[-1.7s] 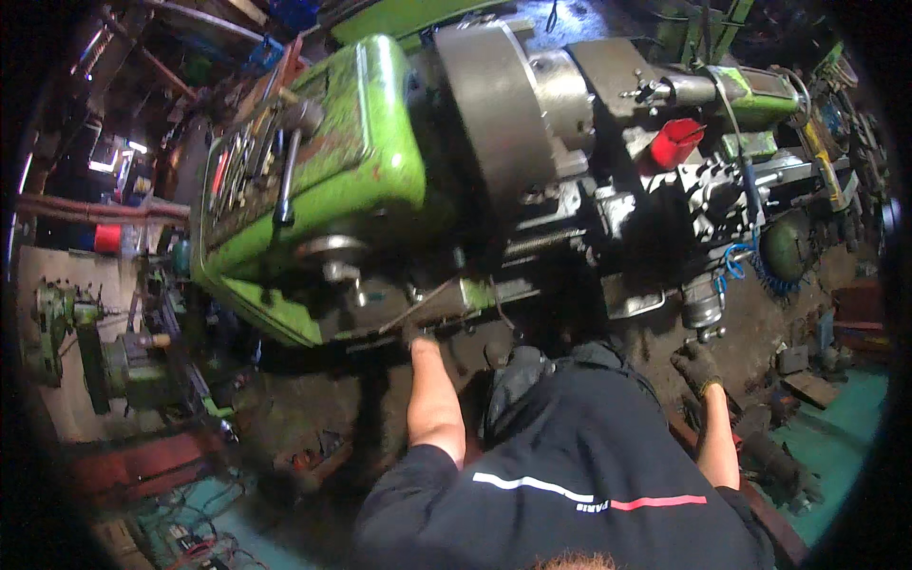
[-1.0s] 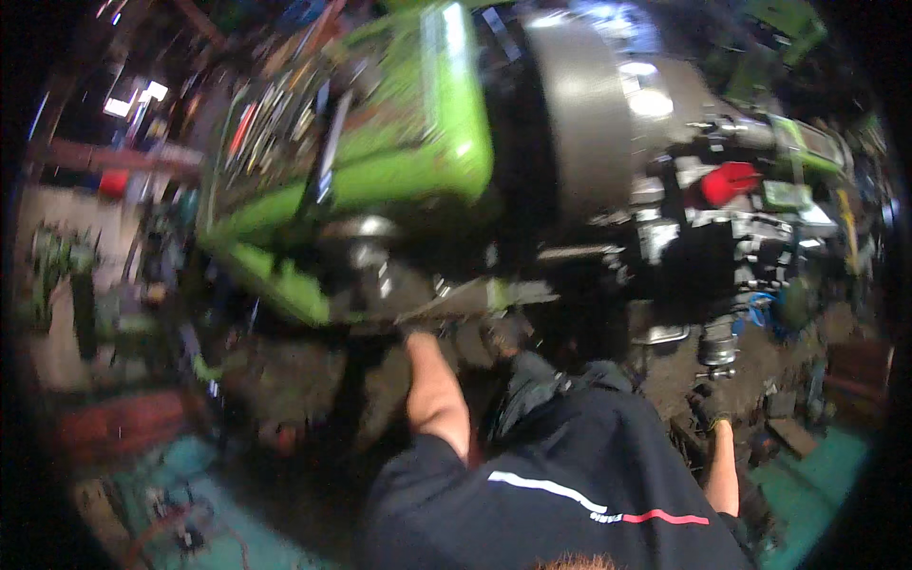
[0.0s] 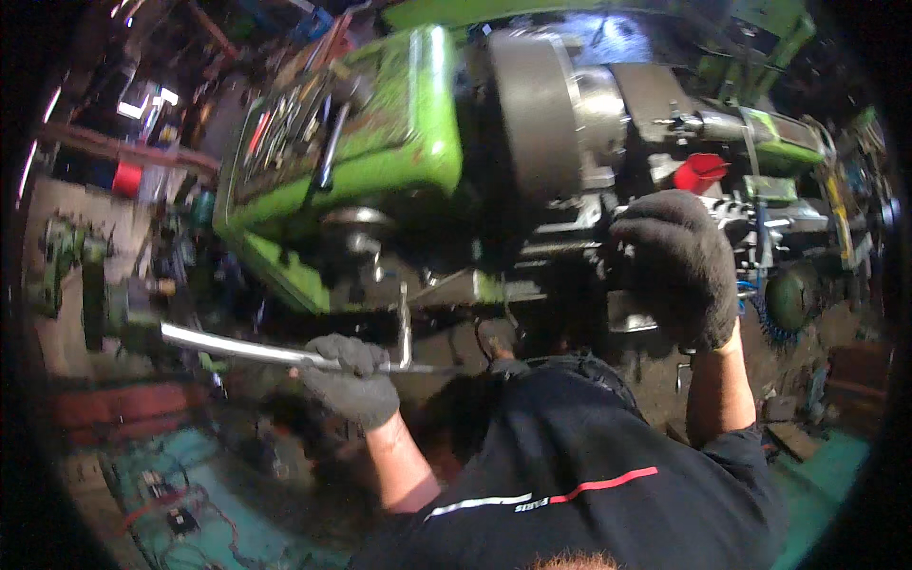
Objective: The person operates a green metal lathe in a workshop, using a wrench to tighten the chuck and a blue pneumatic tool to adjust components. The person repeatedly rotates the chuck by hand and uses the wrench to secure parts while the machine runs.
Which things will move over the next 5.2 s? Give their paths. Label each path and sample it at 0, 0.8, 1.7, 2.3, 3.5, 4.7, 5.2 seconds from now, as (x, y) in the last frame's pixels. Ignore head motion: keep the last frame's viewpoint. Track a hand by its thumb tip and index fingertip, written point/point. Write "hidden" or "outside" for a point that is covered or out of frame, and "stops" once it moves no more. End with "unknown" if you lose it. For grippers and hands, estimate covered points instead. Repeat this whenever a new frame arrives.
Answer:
T-handle chuck wrench with pipe extension: (316, 359) (741, 210) (628, 34) (631, 26) (601, 18) (607, 17) (619, 20)
left hand: (287, 363)/(332, 362) (740, 211)/(747, 157) (551, 61)/(534, 23) (579, 34)/(550, 42) (542, 38)/(516, 38) (544, 39)/(525, 29) (551, 40)/(533, 35)
right hand: (625, 276)/(624, 229) (776, 280)/(785, 256) (700, 60)/(701, 52) (701, 33)/(710, 21) (669, 24)/(682, 14) (688, 32)/(705, 30) (696, 48)/(717, 45)

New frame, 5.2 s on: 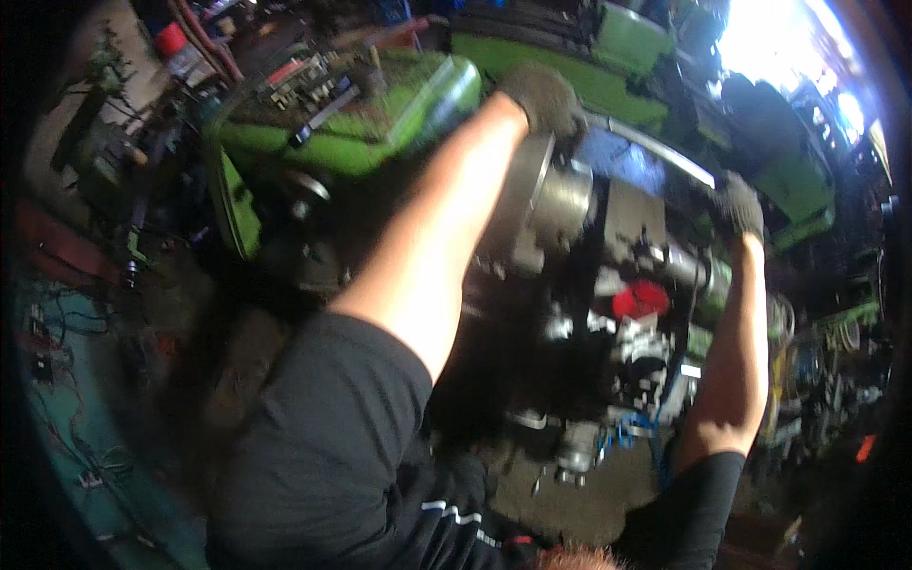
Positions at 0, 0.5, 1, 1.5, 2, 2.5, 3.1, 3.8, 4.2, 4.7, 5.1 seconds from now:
T-handle chuck wrench with pipe extension: (637, 137) (638, 155) (693, 111) (733, 163) (702, 192) (685, 173) (705, 172) (650, 170) (643, 188) (629, 175) (628, 183)
large steel lathe chuck: (533, 211) (533, 211) (538, 200) (534, 210) (524, 199) (519, 197) (529, 205) (522, 181) (528, 181) (522, 211) (522, 211)
left hand: (565, 126)/(554, 116) (561, 97)/(566, 73) (535, 71)/(536, 67) (574, 163)/(556, 137) (551, 219)/(555, 183) (523, 273)/(531, 252) (560, 185)/(550, 127) (534, 211)/(533, 162) (553, 197)/(537, 136) (555, 145)/(552, 123) (568, 143)/(567, 134)
right hand: (697, 191)/(721, 198) (677, 180)/(691, 183) (729, 178)/(734, 175) (772, 220)/(780, 225) (733, 243)/(745, 249) (727, 227)/(737, 232) (736, 221)/(746, 224) (680, 195)/(689, 196) (669, 216)/(672, 208) (696, 248)/(716, 261) (691, 268)/(714, 289)

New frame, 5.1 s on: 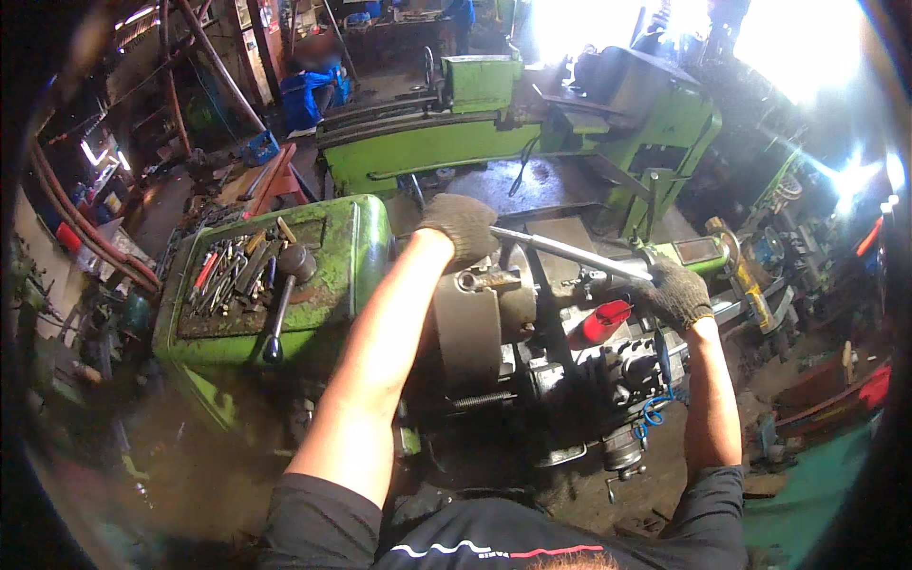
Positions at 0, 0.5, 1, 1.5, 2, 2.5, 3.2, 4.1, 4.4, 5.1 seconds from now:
T-handle chuck wrench with pipe extension: (549, 245) (558, 240) (558, 234) (561, 238) (556, 252) (619, 237) (666, 267) (565, 213) (546, 216) (542, 213)
large steel lathe chuck: (477, 313) (477, 313) (477, 313) (477, 313) (477, 313) (475, 306) (466, 302) (473, 288) (471, 291) (484, 318)
left hand: (485, 238)/(478, 228) (493, 230)/(488, 219) (493, 226)/(491, 215) (494, 223)/(491, 212) (498, 224)/(499, 207) (509, 268)/(487, 230) (521, 356)/(502, 336) (499, 307)/(489, 273) (499, 324)/(495, 294) (511, 260)/(496, 226)
right hand: (630, 281)/(654, 280) (632, 276)/(661, 278) (629, 278)/(651, 271) (631, 281)/(652, 277) (599, 291)/(621, 284) (647, 271)/(664, 269) (696, 304)/(709, 296) (589, 233)/(598, 225) (570, 230)/(575, 222) (570, 222)/(570, 209)

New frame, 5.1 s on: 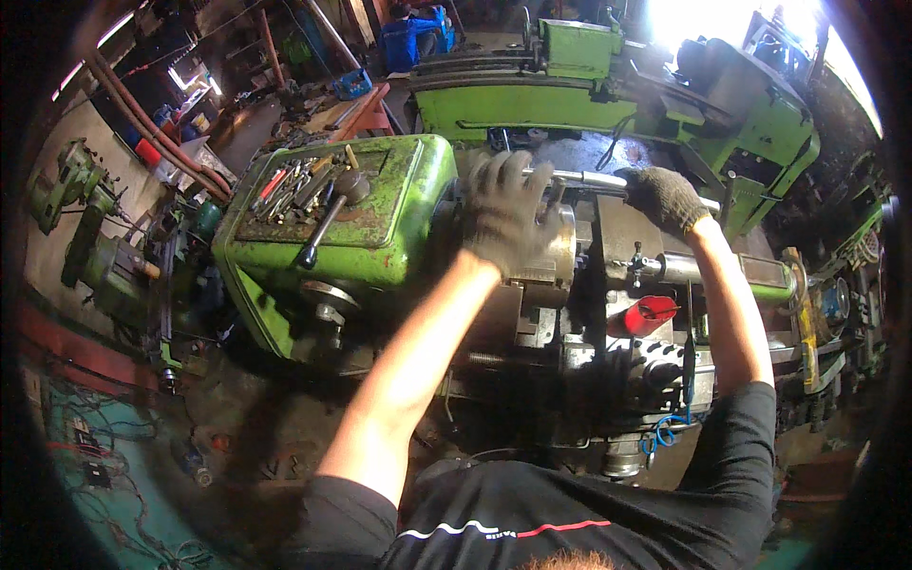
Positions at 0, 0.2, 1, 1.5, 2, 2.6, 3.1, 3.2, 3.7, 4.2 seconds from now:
T-handle chuck wrench with pipe extension: (601, 181) (597, 179) (603, 174) (596, 164) (606, 161) (608, 161) (613, 181) (610, 183) (607, 199) (724, 237)
large steel lathe chuck: (517, 274) (517, 274) (517, 274) (517, 274) (517, 274) (517, 274) (517, 274) (517, 274) (505, 255) (512, 248)
left hand: (552, 218)/(541, 180) (547, 186)/(530, 176) (543, 176)/(535, 170) (527, 165)/(517, 161) (531, 161)/(525, 153) (533, 161)/(527, 148) (541, 176)/(535, 169) (541, 180)/(536, 172) (552, 305)/(546, 287) (553, 330)/(548, 322)
right hand: (629, 196)/(632, 183) (663, 200)/(679, 187) (682, 199)/(709, 197) (674, 187)/(698, 182) (683, 182)/(706, 181) (683, 185)/(712, 186) (662, 208)/(685, 197) (633, 205)/(657, 196) (623, 216)/(649, 212) (742, 268)/(766, 276)

